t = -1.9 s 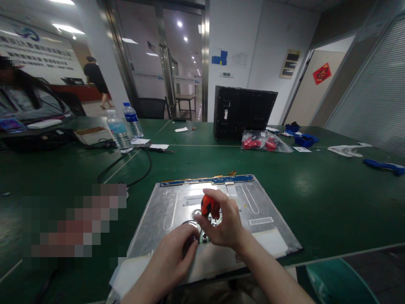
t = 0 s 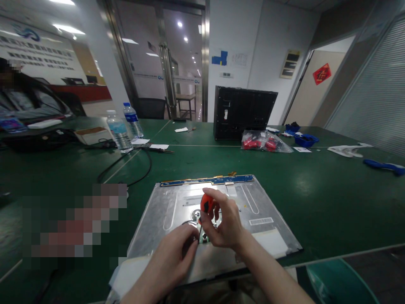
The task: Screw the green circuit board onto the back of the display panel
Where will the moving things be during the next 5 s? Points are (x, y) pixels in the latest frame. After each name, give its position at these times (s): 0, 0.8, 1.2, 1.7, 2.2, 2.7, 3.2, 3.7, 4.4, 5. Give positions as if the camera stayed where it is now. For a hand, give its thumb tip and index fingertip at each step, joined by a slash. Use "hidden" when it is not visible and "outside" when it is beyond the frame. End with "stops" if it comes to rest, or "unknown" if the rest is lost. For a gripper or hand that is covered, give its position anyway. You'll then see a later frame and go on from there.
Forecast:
right hand: (204, 217)/(202, 192) (197, 218)/(203, 193) (203, 212)/(206, 185) (200, 214)/(201, 185) (196, 215)/(199, 191) (196, 217)/(201, 192) (198, 217)/(202, 191) (202, 214)/(204, 188) (201, 216)/(203, 191) (202, 216)/(205, 189)

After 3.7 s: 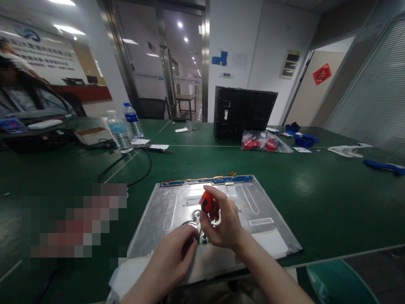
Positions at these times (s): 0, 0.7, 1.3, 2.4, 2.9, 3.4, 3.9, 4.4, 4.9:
right hand: (202, 214)/(204, 188) (201, 217)/(203, 192) (202, 216)/(205, 189) (202, 215)/(203, 188) (198, 214)/(201, 189) (193, 218)/(199, 192) (198, 218)/(200, 192) (200, 217)/(202, 189) (197, 216)/(198, 192)

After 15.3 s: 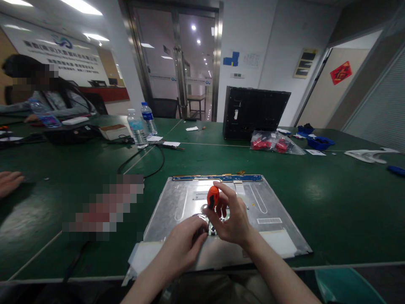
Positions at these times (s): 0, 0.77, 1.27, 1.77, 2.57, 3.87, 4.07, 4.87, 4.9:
orange and black screwdriver: (213, 201) (213, 202) (213, 202) (214, 199) (213, 200) (220, 196) (227, 192) (269, 201) (268, 201)
left hand: (205, 234)/(209, 235) (205, 234)/(209, 235) (204, 234)/(208, 236) (205, 234)/(209, 236) (204, 234)/(209, 235) (202, 234)/(206, 237) (202, 234)/(207, 234) (186, 232)/(186, 211) (186, 231)/(187, 211)
right hand: (208, 210)/(213, 185) (208, 211)/(213, 186) (204, 212)/(213, 185) (208, 209)/(214, 183) (207, 210)/(210, 181) (210, 205)/(223, 178) (217, 198)/(231, 173) (264, 204)/(262, 204) (263, 205)/(261, 204)

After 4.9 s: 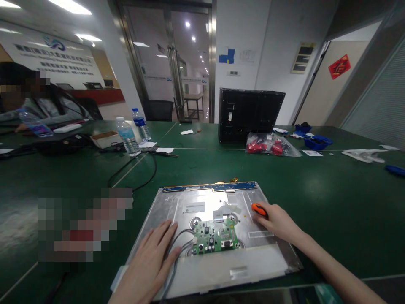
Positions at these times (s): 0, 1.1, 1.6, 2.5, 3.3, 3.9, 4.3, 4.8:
orange and black screwdriver: (261, 211) (223, 192) (235, 199) (252, 186) (249, 198) (253, 200) (241, 181) (231, 180)
left hand: (176, 249)/(177, 225) (179, 230)/(179, 213) (180, 227)/(180, 212) (176, 226)/(174, 211) (212, 206)/(212, 196) (218, 207)/(220, 198) (220, 209)/(223, 209) (220, 208)/(223, 210)
right hand: (256, 215)/(254, 214) (224, 194)/(221, 194) (234, 201)/(232, 203) (242, 186)/(241, 188) (245, 184)/(236, 198) (251, 184)/(240, 201) (231, 175)/(234, 183) (223, 187)/(227, 185)

